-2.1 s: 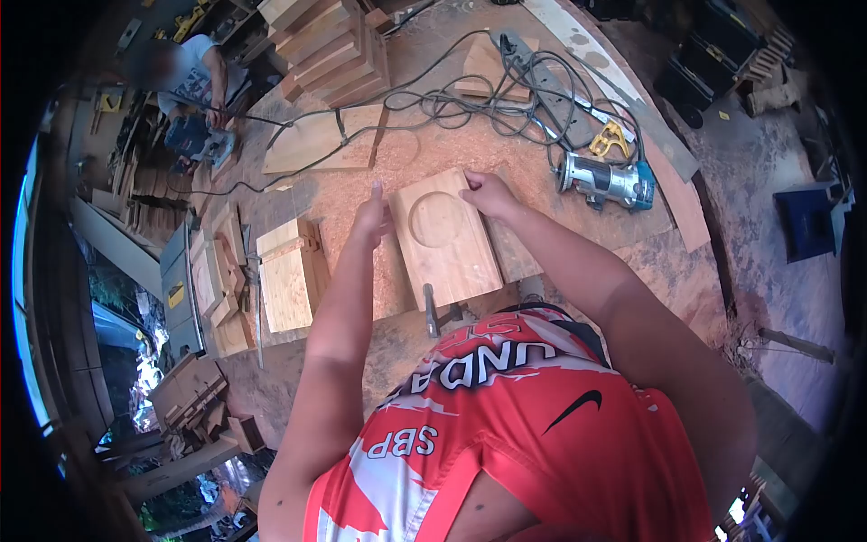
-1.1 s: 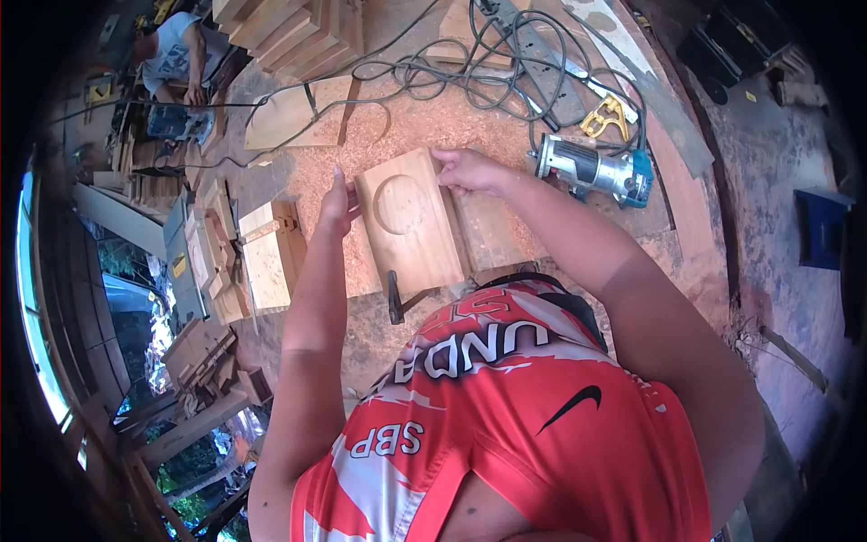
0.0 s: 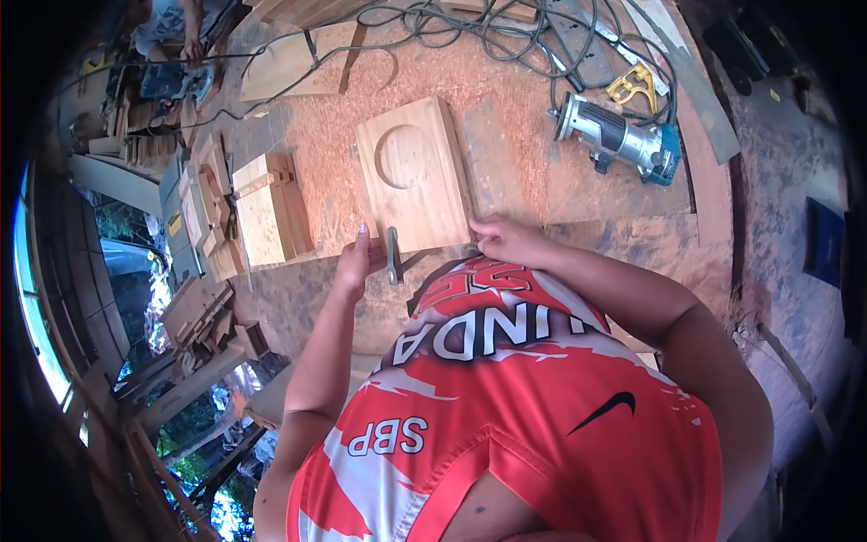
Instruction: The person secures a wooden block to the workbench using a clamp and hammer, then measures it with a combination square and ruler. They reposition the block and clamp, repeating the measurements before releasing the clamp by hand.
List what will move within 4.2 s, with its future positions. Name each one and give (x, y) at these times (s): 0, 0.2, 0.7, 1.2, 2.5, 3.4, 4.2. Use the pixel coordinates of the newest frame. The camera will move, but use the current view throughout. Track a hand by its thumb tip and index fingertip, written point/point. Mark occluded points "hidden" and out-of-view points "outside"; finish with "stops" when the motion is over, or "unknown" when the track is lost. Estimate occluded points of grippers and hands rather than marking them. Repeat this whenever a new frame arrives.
left hand: (361, 220)/(384, 239) (360, 226)/(382, 242) (364, 227)/(381, 241) (412, 240)/(393, 253) (381, 140)/(352, 124) (377, 142)/(357, 126) (399, 132)/(395, 106)
right hand: (478, 243)/(469, 216) (479, 250)/(470, 226) (479, 253)/(471, 226) (481, 256)/(472, 227) (411, 126)/(408, 95) (392, 132)/(399, 104) (406, 132)/(420, 97)

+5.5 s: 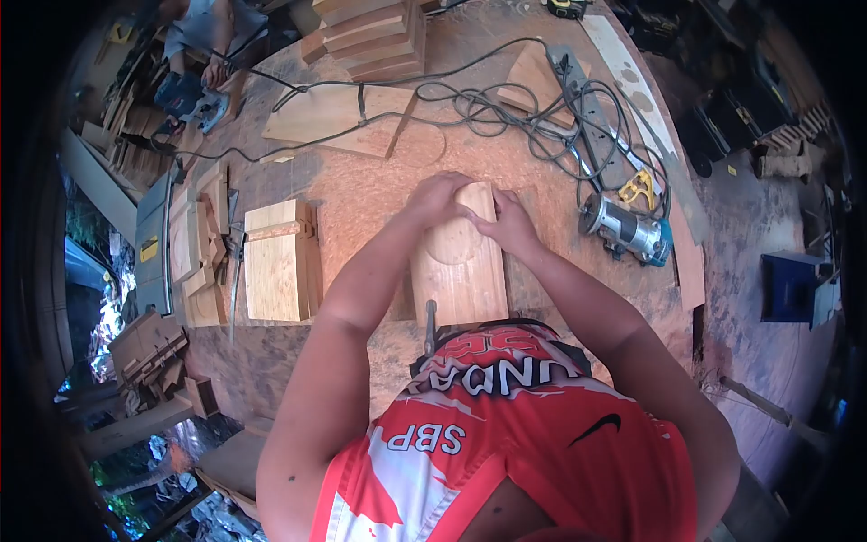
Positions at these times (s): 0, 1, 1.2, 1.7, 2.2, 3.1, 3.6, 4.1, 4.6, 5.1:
wooden block with circular recess: (459, 262) (457, 225) (471, 219) (478, 248) (469, 256) (464, 259) (462, 264) (462, 261) (456, 256) (456, 254)
yellow combination square with steel ruler: (638, 186) (638, 186) (638, 186) (638, 186) (637, 190) (708, 144) (722, 295) (527, 393) (522, 373) (515, 357)
right hand: (472, 218)/(489, 187) (499, 239)/(496, 218) (501, 234)/(499, 225) (643, 155)/(644, 154) (634, 176)/(640, 160) (714, 156)/(722, 157) (732, 324)/(741, 321) (526, 390)/(532, 380) (523, 362)/(534, 362) (521, 342)/(530, 343)

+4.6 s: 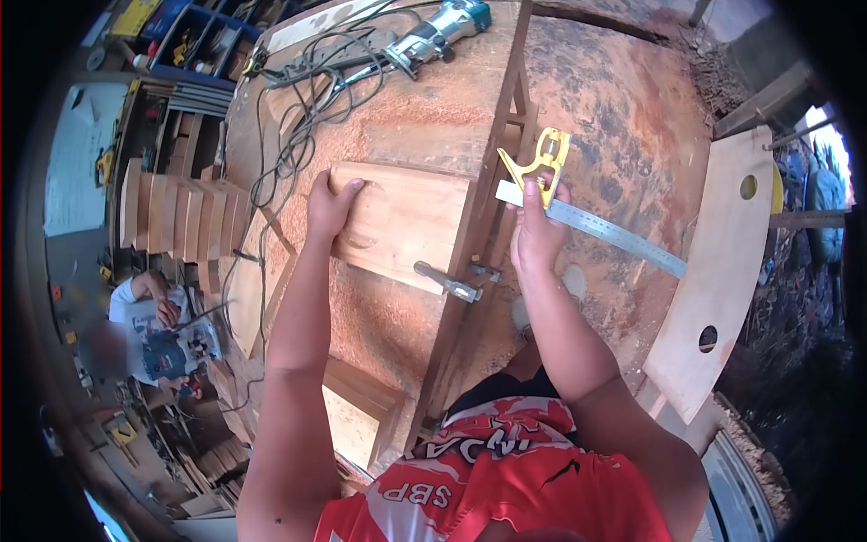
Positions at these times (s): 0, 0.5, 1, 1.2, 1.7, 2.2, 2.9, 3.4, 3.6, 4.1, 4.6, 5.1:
wooden block with circular recess: (401, 225) (400, 225) (399, 225) (399, 225) (399, 225) (401, 224) (400, 221) (384, 224) (376, 226) (373, 225) (370, 217) (346, 205)
yellow combination square with steel ruler: (546, 187) (516, 188) (514, 182) (527, 183) (528, 180) (521, 179) (547, 217) (614, 191) (477, 122) (296, 154) (277, 224) (293, 173)
right hand: (531, 180)/(542, 170) (500, 175)/(513, 167) (499, 171)/(509, 166) (507, 170)/(517, 165) (509, 167)/(520, 163) (505, 167)/(515, 161) (527, 213)/(539, 203) (585, 197)/(592, 176) (459, 145)/(458, 123) (291, 156)/(296, 151) (273, 228)/(273, 233) (277, 174)/(283, 179)

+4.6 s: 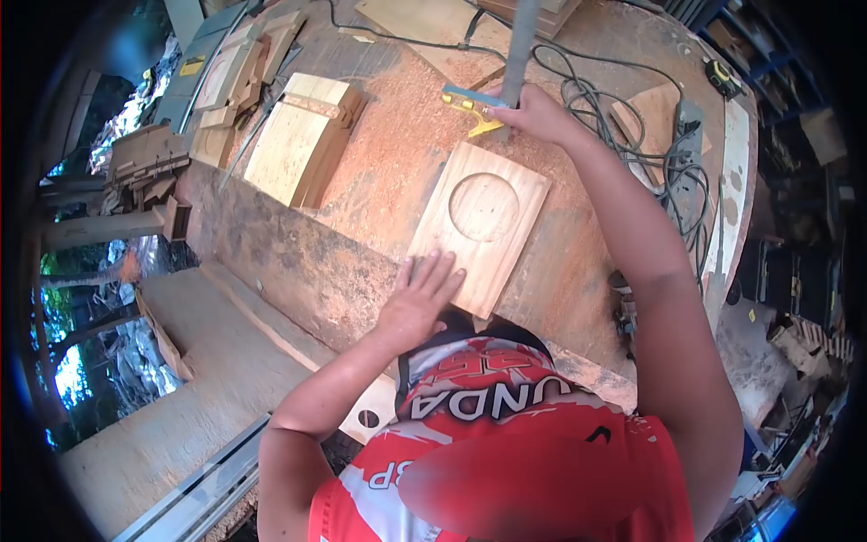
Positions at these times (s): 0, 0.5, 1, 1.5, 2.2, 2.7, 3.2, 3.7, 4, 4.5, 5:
wooden block with circular recess: (478, 228) (493, 213) (497, 199) (500, 197) (497, 201) (498, 200) (500, 201) (491, 204) stops
yellow combination square with steel ruler: (499, 103) (558, 129) (555, 152) (550, 152) (549, 159) (566, 167) (578, 156) (528, 142) (513, 132) (501, 128) (500, 127)
left hand: (442, 324)/(463, 266) (508, 207)/(518, 170) (511, 187)/(525, 158) (508, 185)/(515, 157) (504, 188)/(504, 155) (508, 188)/(501, 154) (508, 189)/(502, 154) (481, 183)/(464, 139) (471, 192)/(452, 158) stops
right hand: (489, 111)/(487, 99) (557, 121)/(553, 117) (556, 131)/(554, 134) (556, 129)/(554, 132) (556, 136)/(554, 139) (571, 143)/(570, 146) (584, 135)/(584, 134) (536, 123)/(536, 126) (519, 113)/(518, 117) (505, 110)/(505, 114) (504, 107)/(504, 114)

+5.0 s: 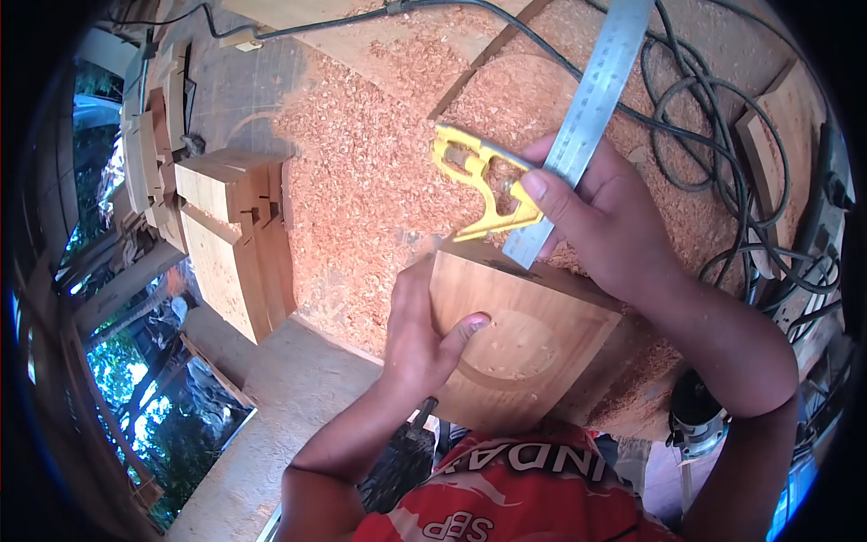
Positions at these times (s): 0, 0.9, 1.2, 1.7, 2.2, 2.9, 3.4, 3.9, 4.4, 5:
wooden block with circular recess: (515, 343) (523, 350) (529, 361) (504, 387) (501, 380) (500, 379) (500, 348) (502, 355) (498, 363) (495, 365)
yellow combination square with steel ruler: (520, 190) (682, 206) (693, 205) stops
left hand: (485, 316)/(441, 256) (499, 310)/(496, 246) (532, 323)/(546, 266) (546, 331)/(553, 281) (562, 342)/(595, 293) (558, 347)/(593, 288) (564, 337)/(598, 283) (563, 342)/(598, 288) (557, 356)/(579, 293) (487, 319)/(447, 256)
right hand: (525, 177)/(526, 164) (704, 184)/(705, 144) (716, 270)/(762, 216) (590, 391)/(626, 352) (502, 431)/(536, 425) (513, 430)/(533, 426) (454, 448)/(469, 451) (462, 433)/(478, 440) (524, 455)/(538, 459) (542, 329)/(609, 297)

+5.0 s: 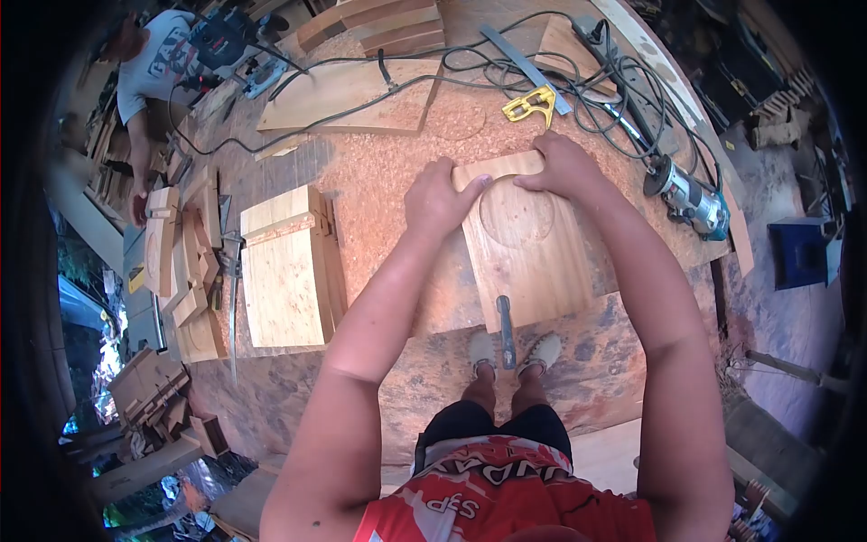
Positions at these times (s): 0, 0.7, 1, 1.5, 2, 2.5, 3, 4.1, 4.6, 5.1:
wooden block with circular recess: (523, 241) (525, 243) (528, 243) (523, 225) (513, 186) (509, 193) (519, 195) (522, 233) stops
left hand: (488, 181)/(452, 172) (486, 179)/(448, 171) (490, 170)/(467, 163) (489, 162)/(476, 158) (479, 170)/(465, 166) (478, 197)/(449, 183) (461, 200)/(449, 195) (474, 215)/(467, 216) (511, 226)/(466, 237) (503, 230)/(466, 246)
right hand: (521, 180)/(535, 147) (520, 181)/(547, 149) (518, 182)/(547, 144) (523, 178)/(544, 144) (539, 196)/(541, 153) (539, 198)/(546, 159) (558, 190)/(552, 156) (555, 190)/(555, 169) (551, 206)/(568, 190) (559, 196)/(566, 190)

